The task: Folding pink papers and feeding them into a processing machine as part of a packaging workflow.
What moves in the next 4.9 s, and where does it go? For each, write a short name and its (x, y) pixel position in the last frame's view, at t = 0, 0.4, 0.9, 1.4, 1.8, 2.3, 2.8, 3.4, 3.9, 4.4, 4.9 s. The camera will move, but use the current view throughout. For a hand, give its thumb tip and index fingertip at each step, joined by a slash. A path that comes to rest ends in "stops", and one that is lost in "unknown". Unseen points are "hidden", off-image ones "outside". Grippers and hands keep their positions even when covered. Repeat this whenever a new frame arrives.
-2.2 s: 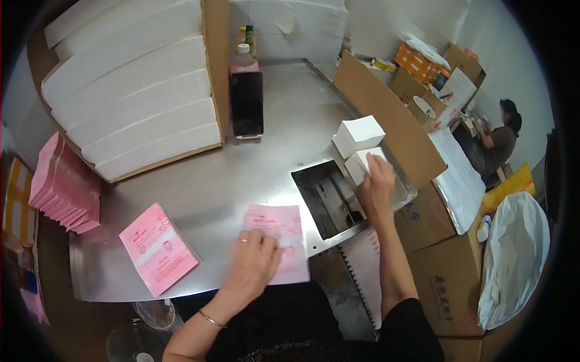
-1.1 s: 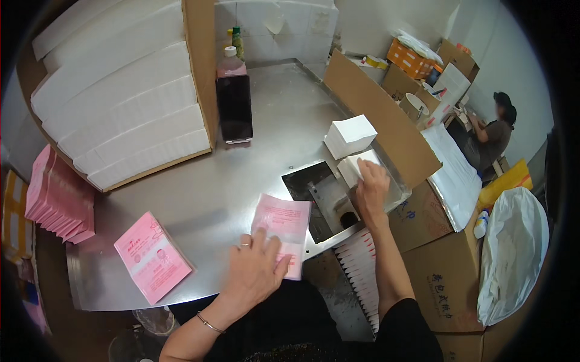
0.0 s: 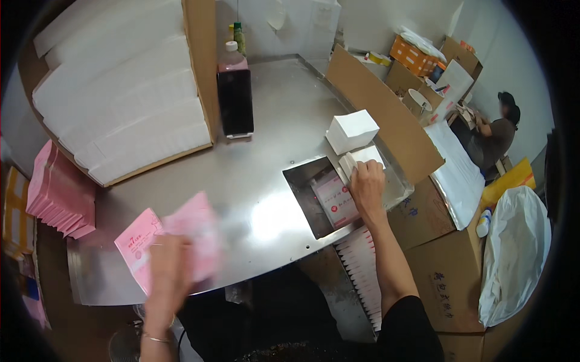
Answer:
pink tissue wallet: (188, 237) (263, 229) (266, 227) (272, 226) (310, 190) (336, 199) hidden hidden hidden hidden hidden
pink tissue wallet: hidden (153, 253) (153, 253) (153, 253) (153, 253) (171, 236) (272, 237) (267, 223) (279, 224) (272, 215) (310, 208)
folded white tissues: (361, 161) (265, 250) (263, 230) hidden hidden hidden hidden hidden hidden hidden hidden
folded white tissues: hidden hidden (357, 164) (272, 250) hidden hidden hidden hidden hidden hidden hidden
left hand: (185, 256)/(188, 246) (264, 263)/(256, 231) (280, 255)/(264, 232) (268, 262)/(259, 231) (255, 270)/(258, 257) (169, 262)/(170, 247) (278, 253)/(274, 238) (275, 240)/(268, 210) (289, 239)/(267, 221) (271, 249)/(266, 207) (238, 267)/(247, 235)
right hand: (355, 171)/(358, 168) (275, 266)/(268, 250) (348, 175)/(352, 174) (282, 274)/(265, 261) (309, 199)/(310, 195) (353, 172)/(357, 174) (346, 181)/(348, 166) (337, 178)/(344, 169) (356, 177)/(357, 173) (276, 228)/(267, 211) (326, 199)/(331, 195)

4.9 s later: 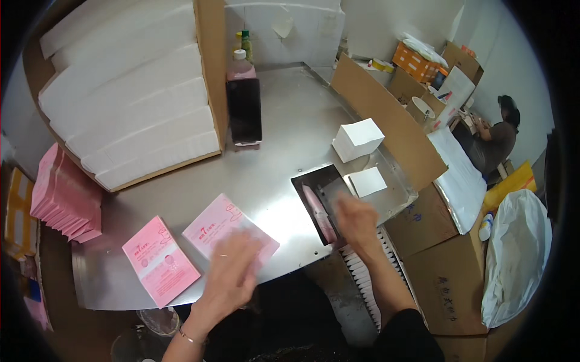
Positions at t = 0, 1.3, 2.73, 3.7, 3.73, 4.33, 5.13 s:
pink tissue wallet: (230, 235) (271, 237) (273, 229) (299, 207) (305, 204) (345, 205) hidden
pink tissue wallet: (160, 261) (160, 261) (160, 261) (160, 261) (160, 261) (175, 246) (272, 232)
stack of white tissues: (358, 139) (361, 139) (371, 167) stops
left hand: (247, 272)/(257, 240) (271, 252)/(276, 245) (290, 258)/(266, 237) (267, 264)/(265, 234) (266, 266)/(264, 241) (196, 267)/(194, 255) (272, 250)/(268, 226)
right hand: (335, 205)/(339, 200) (363, 140)/(365, 128) (364, 168)/(367, 166) (299, 208)/(297, 198) (307, 206)/(305, 200) (369, 167)/(370, 166) (339, 197)/(340, 186)

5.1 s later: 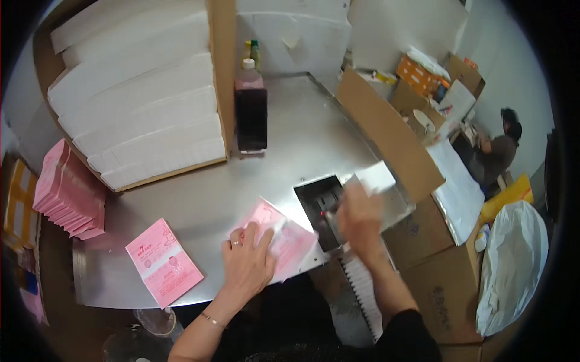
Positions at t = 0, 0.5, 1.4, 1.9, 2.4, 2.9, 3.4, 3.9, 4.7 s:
pink tissue wallet: (275, 239) (286, 239) (283, 240) (275, 238) (327, 219) (327, 219) hidden hidden hidden
pink tissue wallet: (164, 262) (164, 262) (164, 262) (164, 262) (162, 259) (262, 244) (286, 247) (271, 241) (279, 240)
folded white tissues: hidden hidden hidden hidden hidden (366, 177) (295, 232) (265, 230) hidden
left hand: (274, 256)/(270, 233) (290, 261)/(277, 242) (289, 262)/(273, 244) (280, 270)/(275, 231) (199, 279)/(200, 269) (261, 266)/(267, 253) (283, 273)/(278, 250) (282, 262)/(272, 235) (278, 272)/(272, 234)
right hand: (338, 208)/(340, 198) (367, 190)/(368, 176) (366, 181)/(369, 174) (277, 253)/(272, 239) (348, 198)/(349, 190) (364, 183)/(366, 178) (311, 244)/(305, 228) (348, 197)/(351, 189) (279, 262)/(275, 253)

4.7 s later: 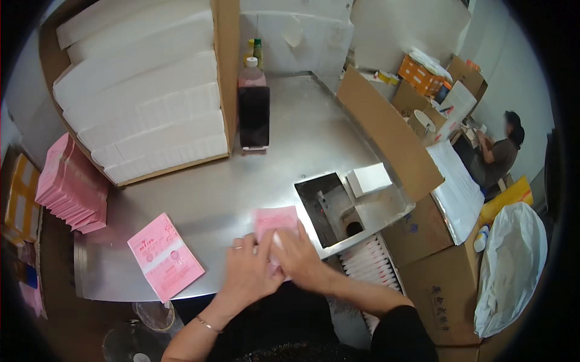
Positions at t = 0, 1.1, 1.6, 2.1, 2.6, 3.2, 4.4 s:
pink tissue wallet: (166, 257) (272, 243) (268, 239) (282, 239) (276, 219) (299, 217) hidden
pink tissue wallet: hidden (164, 257) (164, 257) (164, 257) (164, 257) (164, 257) (273, 234)
folded white tissues: hidden (312, 201) (265, 231) hidden hidden hidden hidden
left hand: (276, 267)/(270, 229) (276, 264)/(278, 250) (267, 257)/(263, 232) (285, 263)/(270, 244) (270, 257)/(262, 219) (266, 277)/(269, 255) (269, 271)/(260, 244)
right hand: (276, 257)/(273, 248) (318, 217)/(315, 201) (334, 200)/(336, 189) (366, 187)/(366, 174) (276, 225)/(265, 197) (298, 215)/(298, 211) (278, 279)/(265, 264)

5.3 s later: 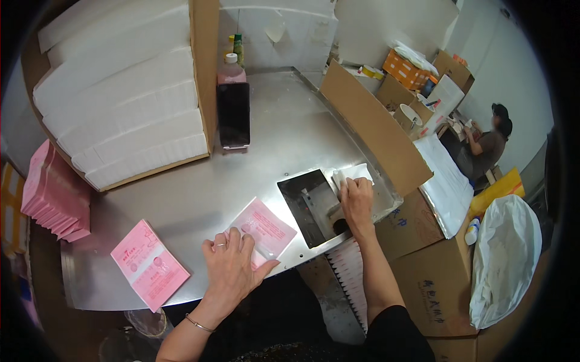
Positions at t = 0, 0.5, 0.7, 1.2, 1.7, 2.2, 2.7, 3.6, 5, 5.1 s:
pink tissue wallet: (256, 238) (254, 237) (254, 237) (256, 237) (270, 247) (296, 214) (320, 210) hidden hidden hidden
pink tissue wallet: (150, 264) (150, 264) (150, 264) (150, 264) (150, 264) (150, 264) (149, 257) (252, 243) (243, 255) (236, 257)
folded white tissues: hidden hidden hidden hidden hidden hidden (350, 176) (283, 196) (231, 265) (227, 271)
left hand: (274, 266)/(245, 241) (277, 266)/(247, 244) (275, 262)/(247, 241) (272, 259)/(249, 239) (272, 273)/(268, 250) (253, 270)/(247, 239) (151, 275)/(145, 266) (259, 260)/(255, 257) (255, 273)/(230, 245) (197, 236)/(170, 203)
right hand: (341, 186)/(346, 184) (341, 187)/(345, 185) (342, 185)/(346, 181) (349, 184)/(351, 180) (343, 191)/(341, 174) (299, 205)/(298, 179) (344, 183)/(348, 186) (291, 204)/(297, 195) (329, 182)/(337, 172) (265, 156)/(268, 133)

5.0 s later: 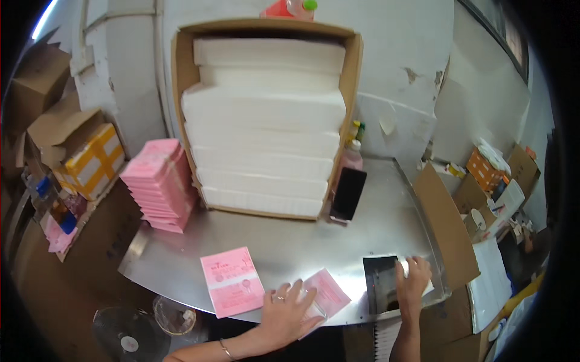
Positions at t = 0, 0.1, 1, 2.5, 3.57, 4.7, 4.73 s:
long block of white tissues: (263, 111) (263, 111) (258, 107) (329, 234) (327, 228) (323, 235) (322, 234)
left hand: (319, 318)/(311, 291) (289, 275)/(281, 244) (211, 126)/(181, 105) (284, 260)/(277, 228) (290, 237)/(274, 215) (294, 242)/(279, 215) (293, 242)/(279, 215)
right hand: (399, 265)/(407, 258) (363, 233)/(370, 216) (304, 123)/(340, 105) (373, 250)/(388, 235) (365, 234)/(377, 218) (341, 253)/(353, 237) (345, 252)/(358, 237)

